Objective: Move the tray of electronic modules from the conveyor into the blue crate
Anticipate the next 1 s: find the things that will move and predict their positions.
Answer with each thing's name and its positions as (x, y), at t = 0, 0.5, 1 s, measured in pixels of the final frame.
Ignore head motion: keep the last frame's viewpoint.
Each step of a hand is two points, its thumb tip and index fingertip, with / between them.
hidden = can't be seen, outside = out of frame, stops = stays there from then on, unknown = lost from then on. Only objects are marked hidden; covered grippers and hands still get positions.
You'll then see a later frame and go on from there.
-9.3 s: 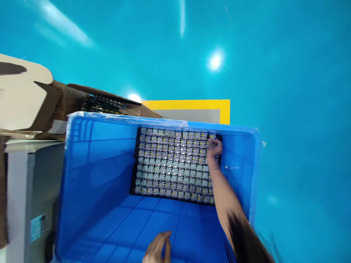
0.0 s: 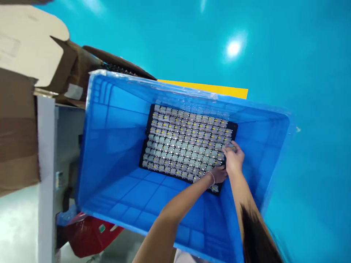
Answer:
right hand: (226, 145)/(231, 141) (230, 130)/(236, 127) unknown

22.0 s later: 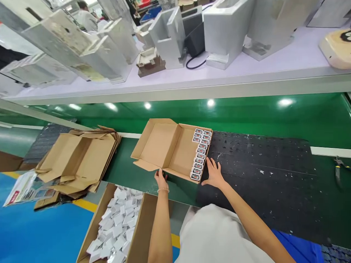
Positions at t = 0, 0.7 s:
left hand: (160, 169)/(161, 169) (172, 171)/(167, 171)
right hand: (200, 181)/(206, 158) (203, 182)/(205, 166)

